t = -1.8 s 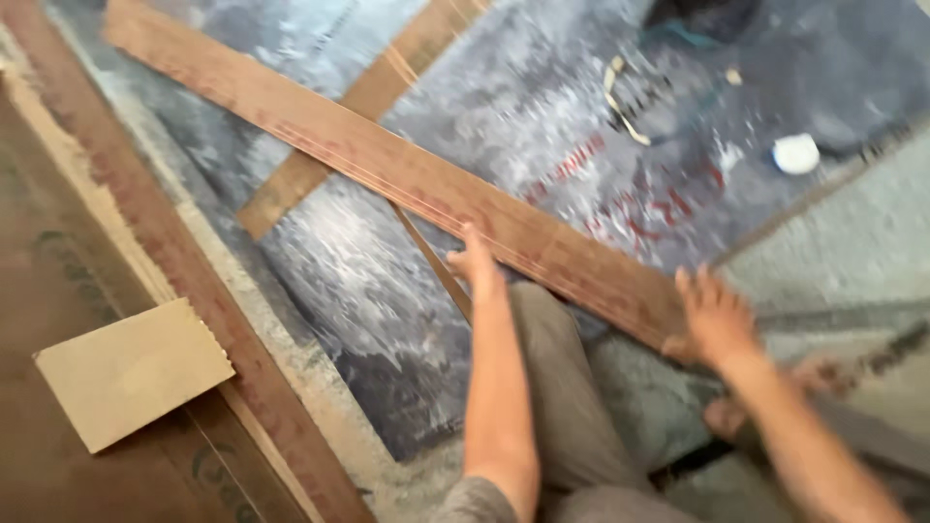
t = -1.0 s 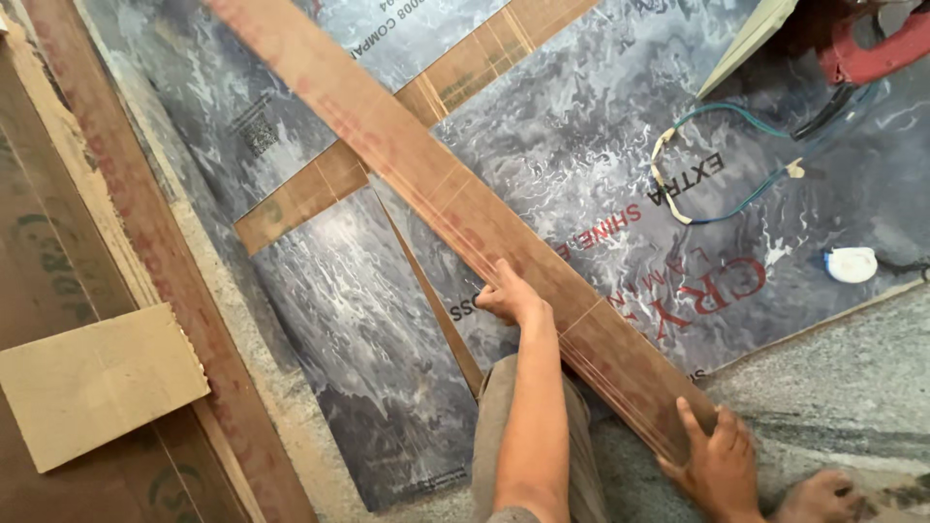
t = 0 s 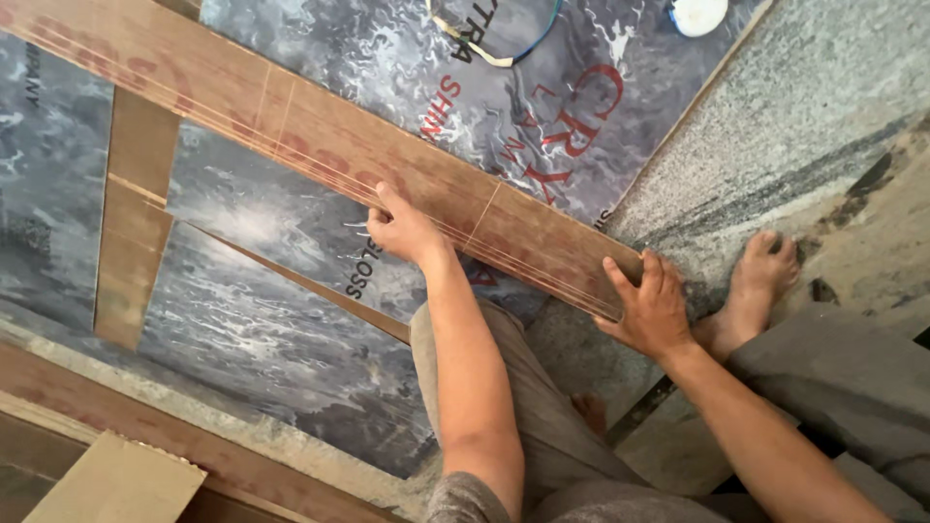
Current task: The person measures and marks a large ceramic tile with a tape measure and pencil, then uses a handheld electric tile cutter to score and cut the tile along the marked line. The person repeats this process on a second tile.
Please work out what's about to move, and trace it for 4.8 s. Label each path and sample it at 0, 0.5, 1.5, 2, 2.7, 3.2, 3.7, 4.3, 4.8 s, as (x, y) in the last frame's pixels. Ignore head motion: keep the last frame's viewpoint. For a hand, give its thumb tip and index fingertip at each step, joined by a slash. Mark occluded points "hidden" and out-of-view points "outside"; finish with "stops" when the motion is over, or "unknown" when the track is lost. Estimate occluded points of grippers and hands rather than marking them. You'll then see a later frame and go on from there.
long wooden strip with red print: (341, 142) (341, 141) (343, 135) (314, 106) stops
left hand: (379, 184)/(390, 194) (369, 147)/(333, 187) (366, 134)/(343, 174) (370, 90)/(281, 149) (372, 91)/(313, 135) (369, 88)/(307, 133) stops
right hand: (599, 315)/(606, 258) (539, 287)/(557, 230) (549, 285)/(571, 233) (552, 289)/(573, 236) (559, 290)/(578, 238) (561, 291)/(577, 237) (562, 299)/(590, 244) (567, 291)/(586, 243) (566, 291)/(588, 244)

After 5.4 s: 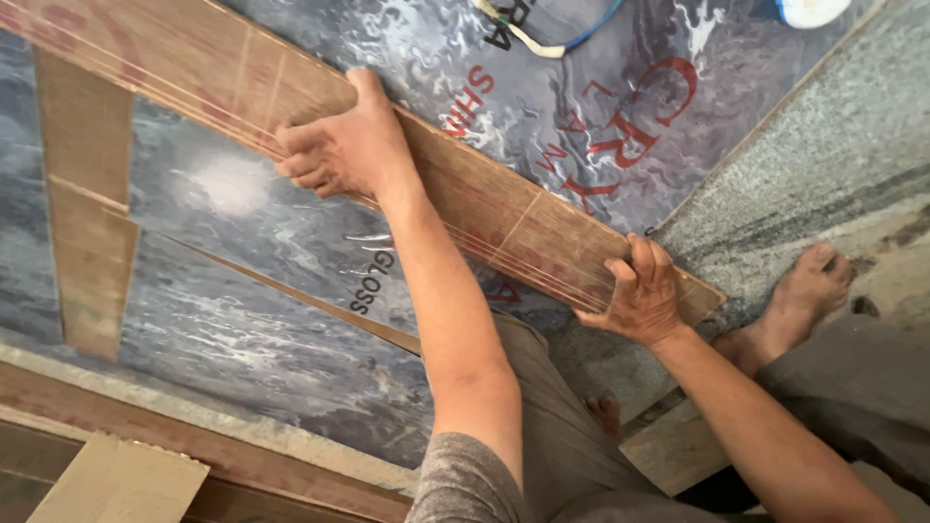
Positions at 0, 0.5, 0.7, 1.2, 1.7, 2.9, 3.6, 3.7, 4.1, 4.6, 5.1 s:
long wooden strip with red print: (291, 96) (257, 74) (263, 77) (278, 71) (278, 71) (298, 87) (288, 82) (293, 84) (284, 77) (282, 73) (295, 77)
left hand: (356, 73)/(284, 129) (352, 70)/(283, 127) (353, 67)/(286, 126) (357, 65)/(293, 123) (357, 65)/(294, 119) (354, 64)/(290, 126) (351, 68)/(278, 131) (351, 63)/(284, 126) (356, 63)/(296, 119) (357, 64)/(300, 117) (351, 60)/(279, 126)

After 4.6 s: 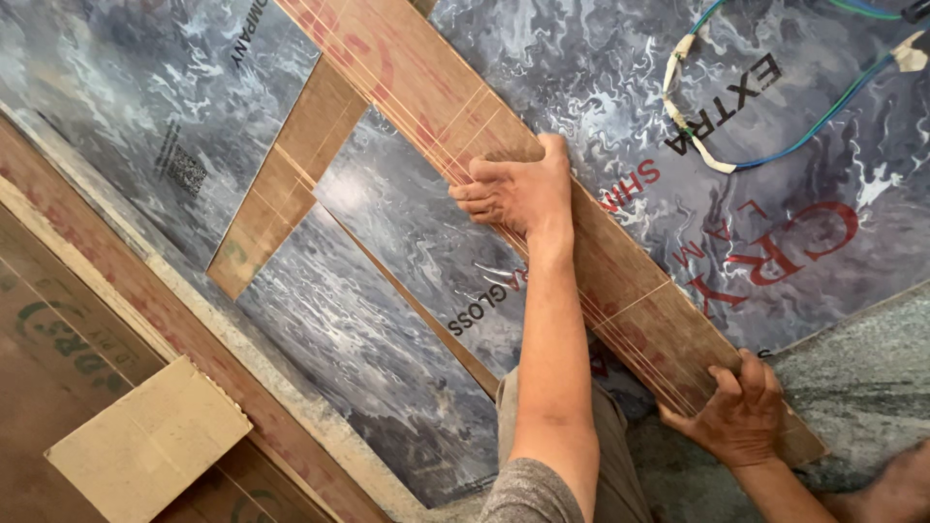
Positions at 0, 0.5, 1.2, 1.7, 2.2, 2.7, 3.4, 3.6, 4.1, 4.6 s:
long wooden strip with red print: (477, 128) (486, 134) (495, 143) (474, 133) (468, 123) (444, 97) (436, 96) (439, 100) (459, 124) (481, 134)
left hand: (539, 138)/(477, 165) (536, 134)/(462, 167) (538, 142)/(474, 168) (532, 125)/(481, 155) (547, 125)/(494, 139) (546, 119)/(495, 136) (593, 255)/(498, 159) (586, 262)/(501, 160) (590, 264)/(505, 157) (596, 260)/(507, 154)
right hand: (665, 401)/(717, 369) (665, 406)/(717, 369) (671, 407)/(724, 378) (811, 346)/(871, 269) (924, 324)/(885, 255) (901, 303)/(871, 245) outside outside outside outside

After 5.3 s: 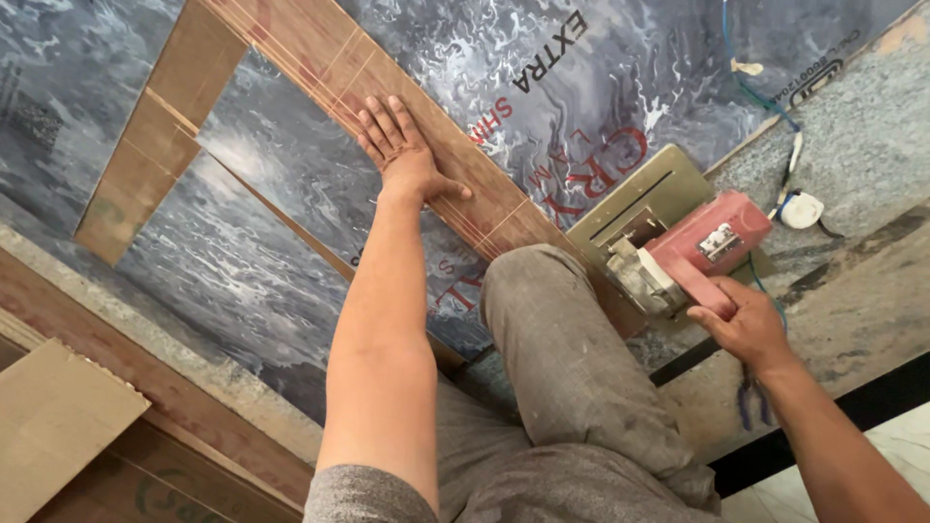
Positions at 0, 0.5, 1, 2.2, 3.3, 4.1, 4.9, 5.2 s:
long wooden strip with red print: (356, 80) (360, 75) (362, 68) (330, 63) (180, 23) (192, 14) outside outside
red electric tile cutter: (683, 250) (676, 248) (664, 233) (570, 122) outside outside outside outside
right hand: (691, 311)/(703, 286) (687, 304)/(696, 294) (669, 286)/(686, 285) (571, 167)/(598, 179) outside outside outside outside

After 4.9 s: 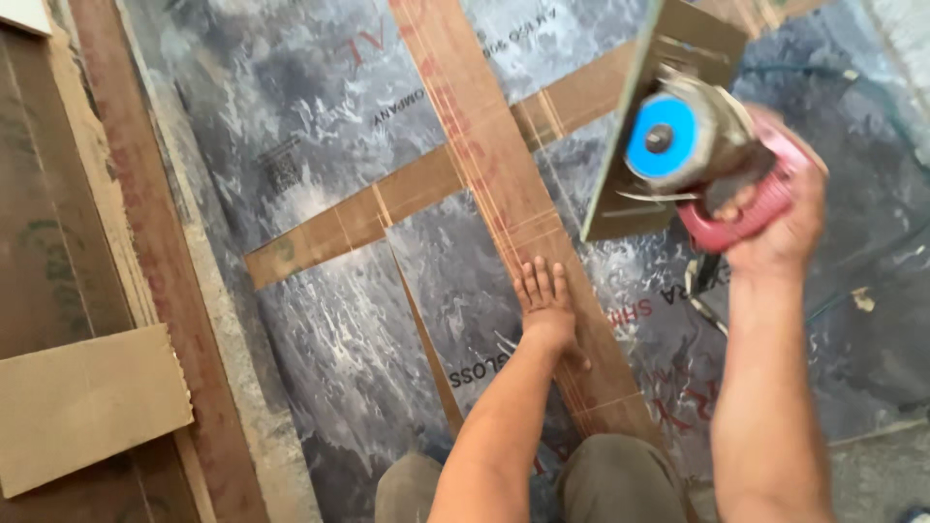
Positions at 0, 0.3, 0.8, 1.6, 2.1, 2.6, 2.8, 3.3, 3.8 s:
long wooden strip with red print: (506, 186) (534, 178) (596, 192) (592, 238) outside stops
red electric tile cutter: (700, 145) (775, 181) (795, 195) (807, 212) stops
narrow grey marbled tile piece: (472, 312) (472, 312) (472, 312) (472, 312) (472, 312) (472, 312) (472, 312) (517, 346) (491, 356)
left hand: (583, 371)/(552, 266) (580, 368)/(547, 264) (577, 368)/(542, 265) (585, 362)/(550, 262) (420, 420)/(398, 414) (473, 506)/(481, 507) (495, 512)/(502, 513) (513, 503)/(523, 500) (421, 500)/(424, 486)
right hand: (807, 170)/(752, 137) (874, 234)/(816, 196) (858, 241)/(823, 205) (793, 349)/(818, 322) outside outside outside outside outside

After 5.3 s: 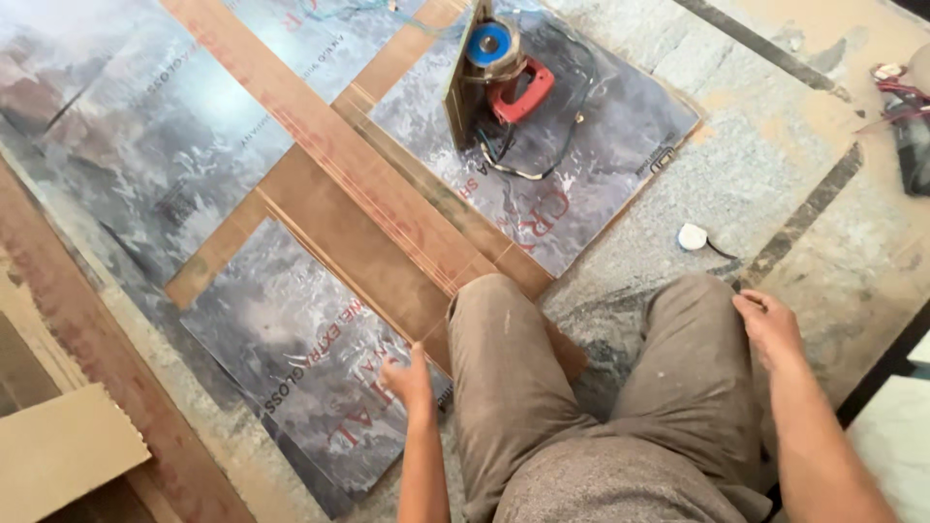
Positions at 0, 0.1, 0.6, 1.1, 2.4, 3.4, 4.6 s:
long wooden strip with red print: (356, 171) (356, 171) (373, 182) (353, 176) (364, 188) (448, 227) (448, 227)
white and blue tape measure: (692, 237) (692, 237) (686, 235) (624, 158) (613, 152) (625, 200) (702, 97)
left hand: (419, 339)/(383, 353) (431, 313)/(396, 330) (455, 257)/(443, 276) (452, 273)/(431, 315) (457, 265)/(419, 338) (613, 212)/(606, 212) (533, 285)/(527, 290)
right hand: (730, 292)/(735, 287) (716, 286)/(732, 277) (670, 253)/(700, 227) (605, 193)/(634, 145) (600, 188)/(633, 154) (625, 220)/(606, 199) (682, 124)/(687, 114)

